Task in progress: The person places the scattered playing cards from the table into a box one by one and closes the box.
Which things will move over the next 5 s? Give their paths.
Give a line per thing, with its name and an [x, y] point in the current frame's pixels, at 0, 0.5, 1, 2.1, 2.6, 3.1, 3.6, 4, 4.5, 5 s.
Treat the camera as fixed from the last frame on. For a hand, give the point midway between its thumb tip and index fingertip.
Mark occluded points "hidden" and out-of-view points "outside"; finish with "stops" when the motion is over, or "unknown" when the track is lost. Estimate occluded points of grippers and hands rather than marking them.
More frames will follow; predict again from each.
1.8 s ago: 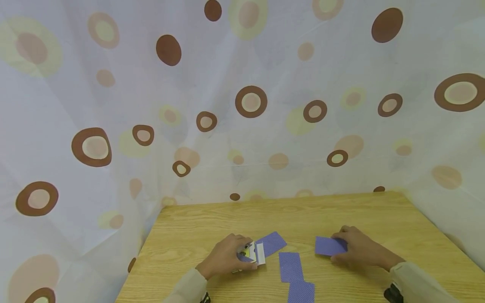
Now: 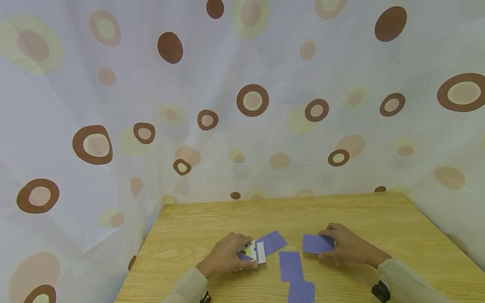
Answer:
blue-backed playing card: [318, 244] [312, 243] [308, 243] [297, 242] [293, 242] [287, 243] [281, 245] [277, 245] [272, 250] [269, 250]
right hand: [320, 243] [315, 241] [310, 240] [300, 239] [296, 239] [291, 240] [285, 241] [282, 241] [276, 245] [271, 247]

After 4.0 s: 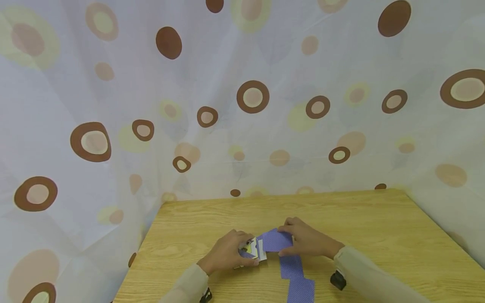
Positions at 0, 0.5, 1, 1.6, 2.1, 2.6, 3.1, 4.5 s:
blue-backed playing card: [277, 242] [272, 247] [268, 248] [264, 249] [264, 248] [263, 248] [260, 248] hidden
right hand: [282, 239] [276, 243] [271, 245] [265, 245] [264, 244] [270, 242] [263, 245] [271, 234]

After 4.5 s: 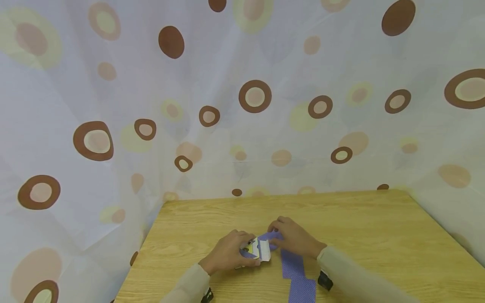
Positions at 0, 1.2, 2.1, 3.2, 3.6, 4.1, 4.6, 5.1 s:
blue-backed playing card: [272, 240] [274, 241] [279, 239] [285, 236] [285, 235] [284, 234] stops
right hand: [273, 234] [279, 237] [282, 236] [290, 233] [290, 232] [289, 232] [287, 231] [285, 232]

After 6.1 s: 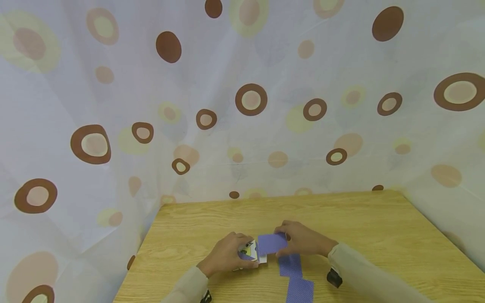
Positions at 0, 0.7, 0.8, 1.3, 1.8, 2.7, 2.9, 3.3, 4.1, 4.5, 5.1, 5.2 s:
blue-backed playing card: [273, 244] [271, 247] [270, 247] [269, 249] [264, 250] [261, 251] [259, 250] hidden hidden hidden hidden hidden
right hand: [278, 240] [276, 244] [276, 245] [271, 246] [264, 248] [266, 245] [263, 246] [264, 245] [267, 243] [280, 243] [290, 254] [290, 255]

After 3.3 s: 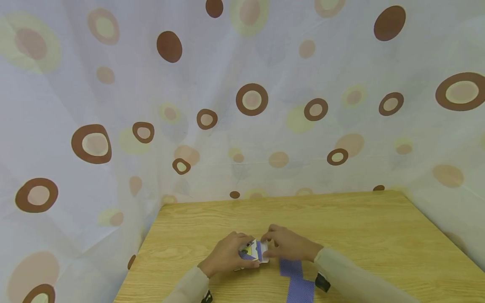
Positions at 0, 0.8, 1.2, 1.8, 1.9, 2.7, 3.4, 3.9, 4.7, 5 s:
blue-backed playing card: [291, 268] [291, 268] [291, 268] [290, 262] [291, 263] [291, 251] [294, 254] [294, 261] stops
blue-backed playing card: [301, 292] [301, 292] [301, 292] [301, 292] [301, 292] [297, 282] [287, 272] [288, 272] [285, 270] [285, 268]
right hand: [265, 245] [268, 243] [280, 244] [291, 254] [291, 255] [294, 246] [293, 241] [295, 253] [293, 263] [294, 260]

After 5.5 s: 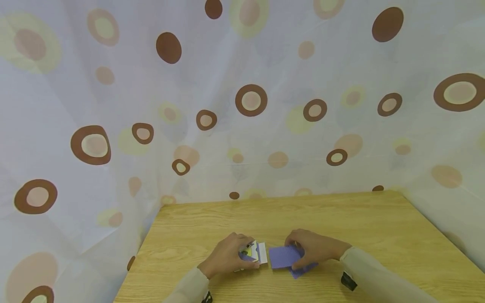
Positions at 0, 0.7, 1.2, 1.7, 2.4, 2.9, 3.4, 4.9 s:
blue-backed playing card: [285, 257] [285, 249] [280, 246] [274, 248] [273, 249] [272, 250] [271, 251] [263, 250]
right hand: [292, 252] [290, 246] [286, 242] [281, 245] [279, 245] [278, 247] [277, 247] [265, 246]

